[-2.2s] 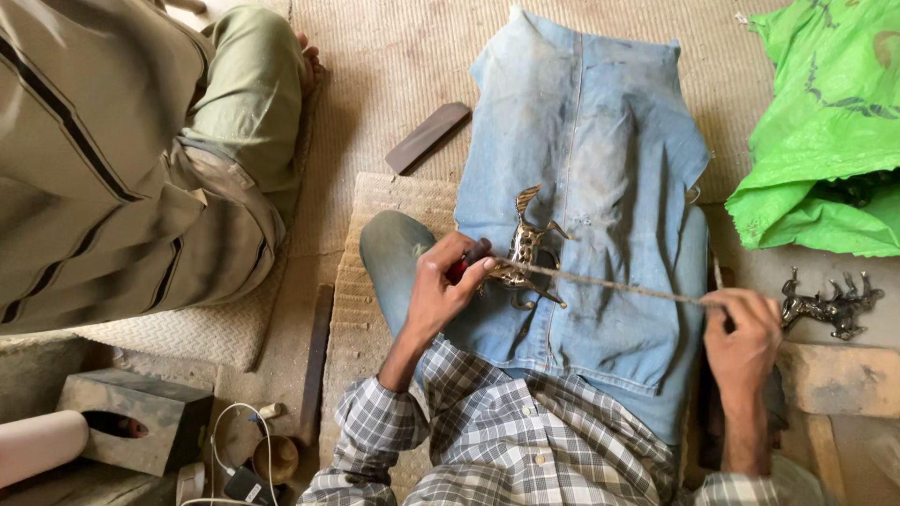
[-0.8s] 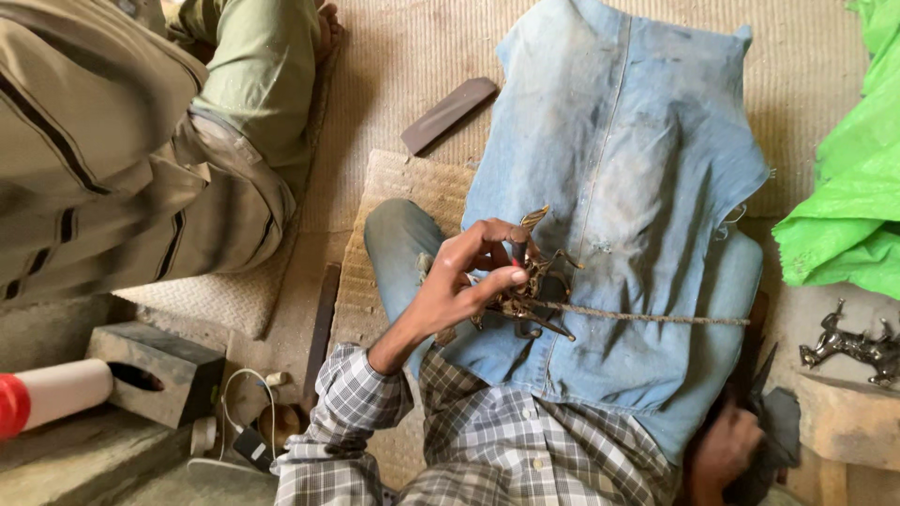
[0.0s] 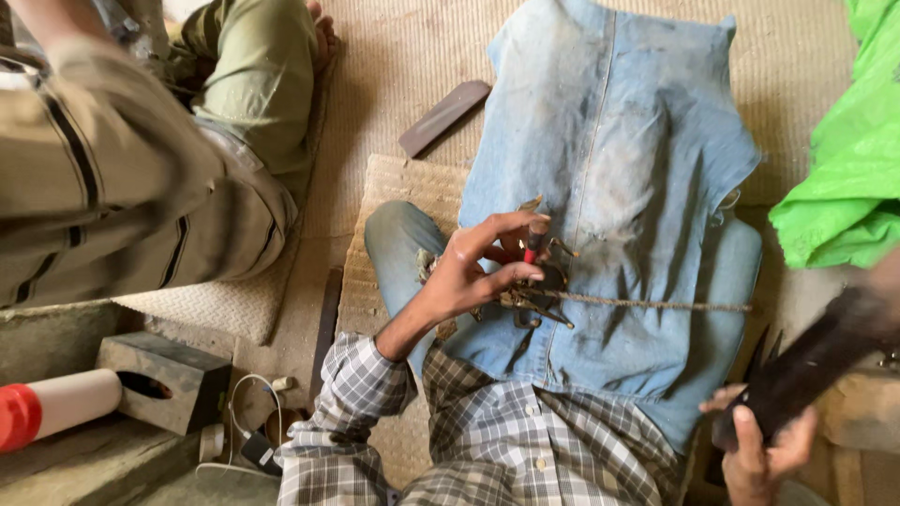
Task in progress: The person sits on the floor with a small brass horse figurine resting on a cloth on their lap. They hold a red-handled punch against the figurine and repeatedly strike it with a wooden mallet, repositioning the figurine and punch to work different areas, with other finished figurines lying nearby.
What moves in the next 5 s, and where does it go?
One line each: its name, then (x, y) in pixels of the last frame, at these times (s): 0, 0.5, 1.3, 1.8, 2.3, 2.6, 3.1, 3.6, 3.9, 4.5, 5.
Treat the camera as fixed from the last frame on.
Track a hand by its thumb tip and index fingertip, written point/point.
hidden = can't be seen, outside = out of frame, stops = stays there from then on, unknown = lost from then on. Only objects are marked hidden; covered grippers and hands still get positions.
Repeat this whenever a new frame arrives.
red-handled punch: (530, 253) (533, 259) (529, 267) (533, 268) (540, 269) (542, 270) (553, 270) (546, 261) (548, 258) (558, 265) (537, 260)
dark wooden mallet: (809, 363) (759, 267) (624, 259) (622, 257) (652, 244) (648, 260) (669, 255) (675, 253) (714, 228) (710, 222) (669, 227)
left hand: (537, 271)/(544, 220) (536, 276)/(556, 226) (532, 283)/(532, 267) (535, 282)/(544, 254) (536, 289)/(556, 244) (542, 291)/(558, 252) (550, 291)/(569, 247) (554, 277)/(567, 232) (553, 277)/(562, 228) (558, 286)/(567, 237) (545, 280)/(538, 236)
right hand: (745, 399)/(775, 373) (703, 353)/(742, 298) (682, 312)/(682, 238) (698, 323)/(671, 235) (705, 315)/(701, 222) (722, 315)/(697, 227) (731, 313)/(711, 227) (745, 302)/(718, 215) (761, 286)/(782, 217) (737, 290)/(762, 189) (723, 269)/(723, 191)

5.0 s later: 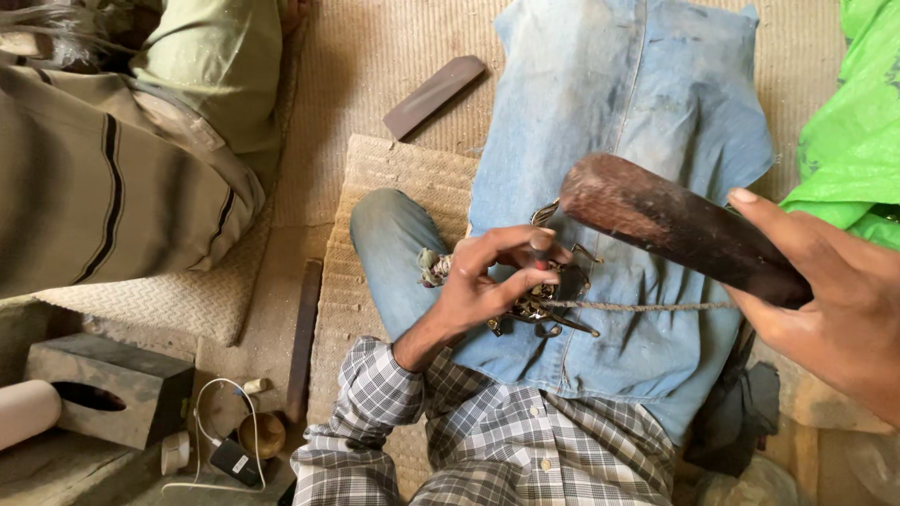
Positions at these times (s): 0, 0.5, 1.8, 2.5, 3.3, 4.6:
red-handled punch: (541, 259) (552, 267) (554, 268) (562, 266) (554, 255) (525, 258)
dark wooden mallet: (682, 229) (647, 247) (675, 251) (731, 222) (709, 231) (681, 230)
left hand: (549, 278)/(545, 234) (555, 285)/(549, 258) (557, 285)/(559, 242) (556, 286)/(577, 236) (559, 276)/(561, 220) (547, 269)/(530, 231)
right hand: (729, 272)/(746, 197) (735, 300)/(696, 221) (778, 309)/(714, 225) (787, 282)/(799, 186) (809, 279)/(773, 208) (790, 291)/(727, 192)

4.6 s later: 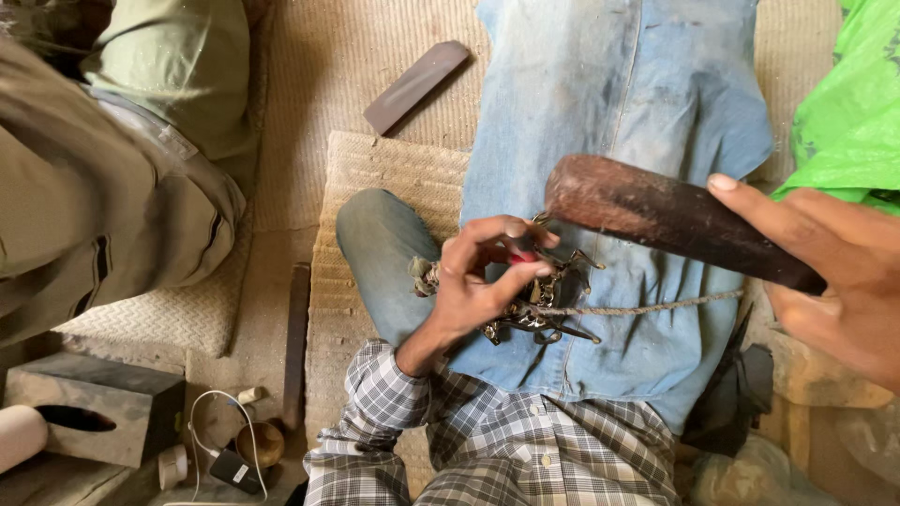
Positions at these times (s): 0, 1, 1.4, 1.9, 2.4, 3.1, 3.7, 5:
red-handled punch: (519, 257) (540, 263) (548, 265) (551, 262) (554, 263) (544, 252) hidden hidden
dark wooden mallet: (678, 221) (648, 243) (661, 234) (669, 230) (673, 236) (682, 218) (662, 242) (620, 266)
left hand: (543, 267)/(523, 229) (556, 283)/(547, 266) (558, 280)/(545, 254) (563, 277)/(559, 244) (563, 280)/(560, 248) (560, 265)/(538, 216) (562, 279)/(554, 254) (520, 290)/(472, 250)
right hand: (787, 280)/(725, 182) (755, 278)/(675, 202) (768, 301)/(701, 201) (784, 291)/(719, 186) (800, 287)/(730, 198) (818, 261)/(732, 175) (819, 278)/(716, 202) (767, 295)/(625, 242)

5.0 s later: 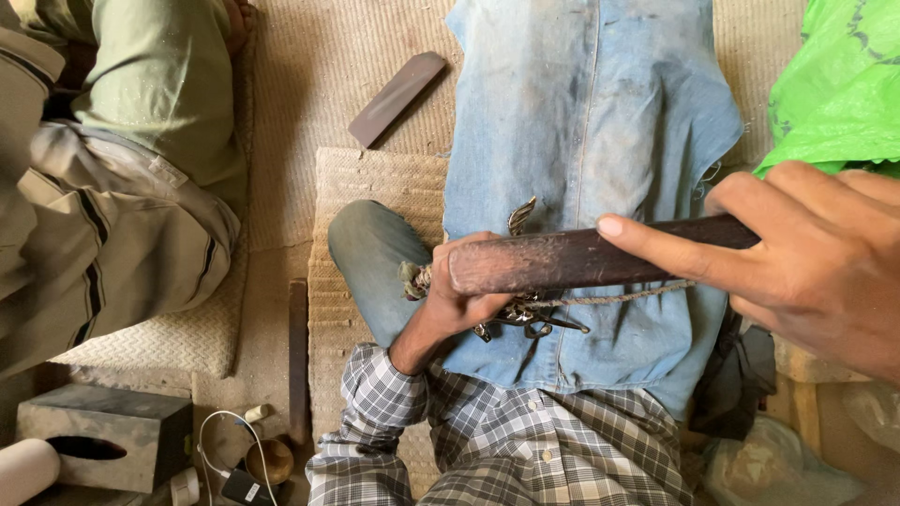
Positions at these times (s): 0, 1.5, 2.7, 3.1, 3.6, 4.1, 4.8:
red-handled punch: hidden hidden hidden hidden hidden (556, 241) (580, 250)
dark wooden mallet: (605, 256) (625, 242) (643, 226) (619, 247) (631, 258) (779, 360) (849, 365)
left hand: (512, 288)/(460, 252) (522, 281)/(515, 256) (527, 267)/(498, 233) (515, 277)/(487, 244) (519, 285)/(507, 250) (563, 266)/(580, 209) (574, 278)/(622, 224)
right hand: (750, 272)/(606, 231) (765, 275)/(657, 208) (783, 266)/(675, 190) (754, 261)/(647, 208) (772, 287)/(668, 221) (674, 358)/(785, 292) (814, 344)/(832, 347)

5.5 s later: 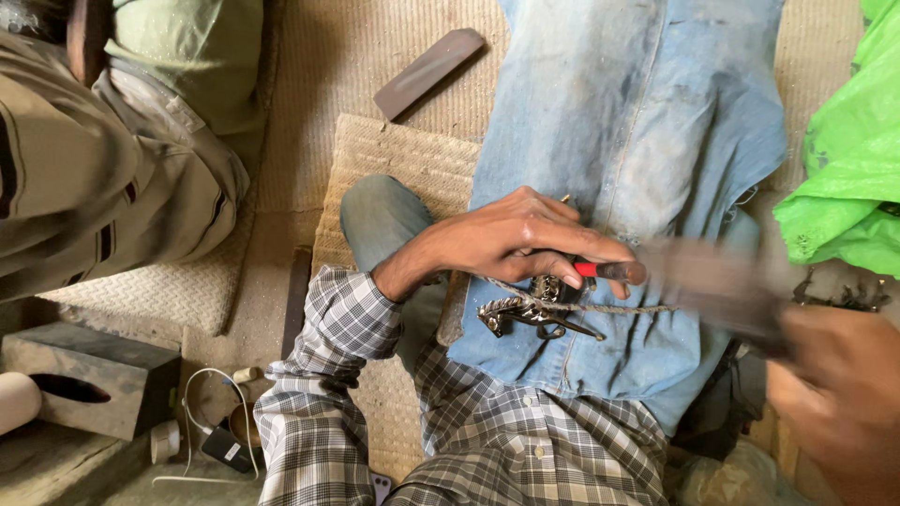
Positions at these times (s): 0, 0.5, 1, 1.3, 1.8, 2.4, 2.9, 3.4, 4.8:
red-handled punch: (589, 268) (590, 250) (587, 250) (590, 252) (590, 251) (593, 259) (595, 248) stops
dark wooden mallet: (717, 288) (861, 254) (728, 259) (833, 227) (732, 260) (734, 267) (760, 259) (853, 322) (714, 249)
left hand: (575, 283)/(629, 258) (587, 280)/(628, 227) (584, 278)/(624, 226) (585, 278)/(626, 227) (588, 279)/(632, 226) (585, 282)/(628, 237) (592, 277)/(627, 218) (586, 282)/(629, 231) (591, 274)/(625, 214)
right hand: (774, 355)/(806, 323) (795, 327)/(815, 330) (766, 311)/(820, 254) (778, 311)/(812, 260) (799, 316)/(785, 294) (788, 321)/(799, 268) (776, 306)/(819, 244) (789, 327)/(808, 333) (768, 312)/(775, 236)

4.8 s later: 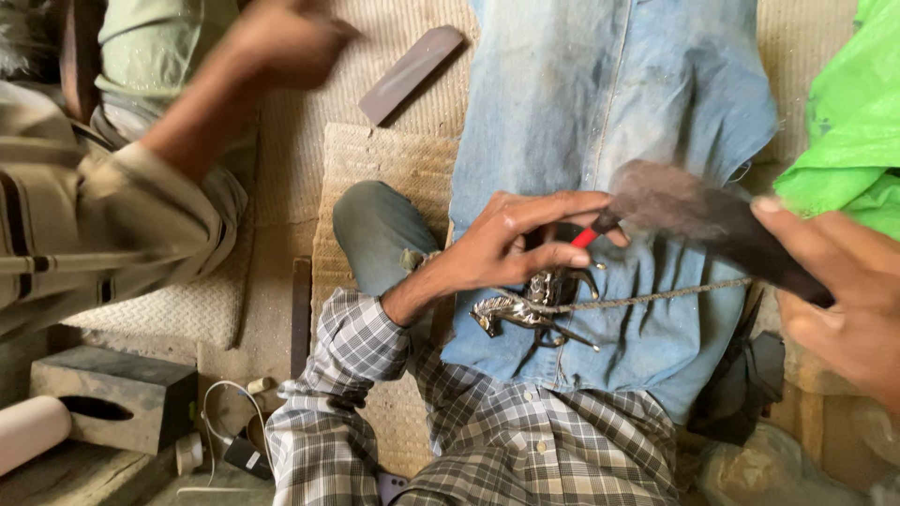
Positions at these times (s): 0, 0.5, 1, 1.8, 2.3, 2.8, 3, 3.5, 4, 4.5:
brass horse figurine: (541, 292) (541, 292) (541, 292) (541, 292) (541, 275) (539, 238) (540, 217) (537, 207) stops
red-handled punch: (586, 238) (591, 237) (594, 243) (476, 224) (461, 283) (463, 274) (461, 255) (458, 250) (447, 215) (432, 250)
dark wooden mallet: (717, 228) (758, 209) (773, 217) (732, 268) (638, 358) (602, 314) (612, 301) (645, 294) (696, 257) (699, 242)
knotted rope: (586, 305) (586, 305) (586, 305) (586, 305) (586, 305) (575, 265) (578, 248) (576, 242) (567, 236) (559, 255)
left hand: (585, 264)/(615, 200) (592, 263)/(618, 203) (590, 267)/(625, 207) (485, 239)/(492, 194) (492, 308)/(464, 280) (493, 268)/(477, 250) (489, 244)/(472, 230) (497, 251)/(466, 243) (469, 222)/(462, 202) (462, 247)/(454, 237)
right hand: (778, 289)/(779, 210) (782, 276)/(814, 184) (790, 290)/(808, 207) (676, 354)/(708, 300) (589, 405)/(614, 338) (563, 352)/(588, 277) (572, 341)/(607, 259) (598, 333)/(640, 256) (652, 291)/(686, 231) (665, 273)/(696, 199)

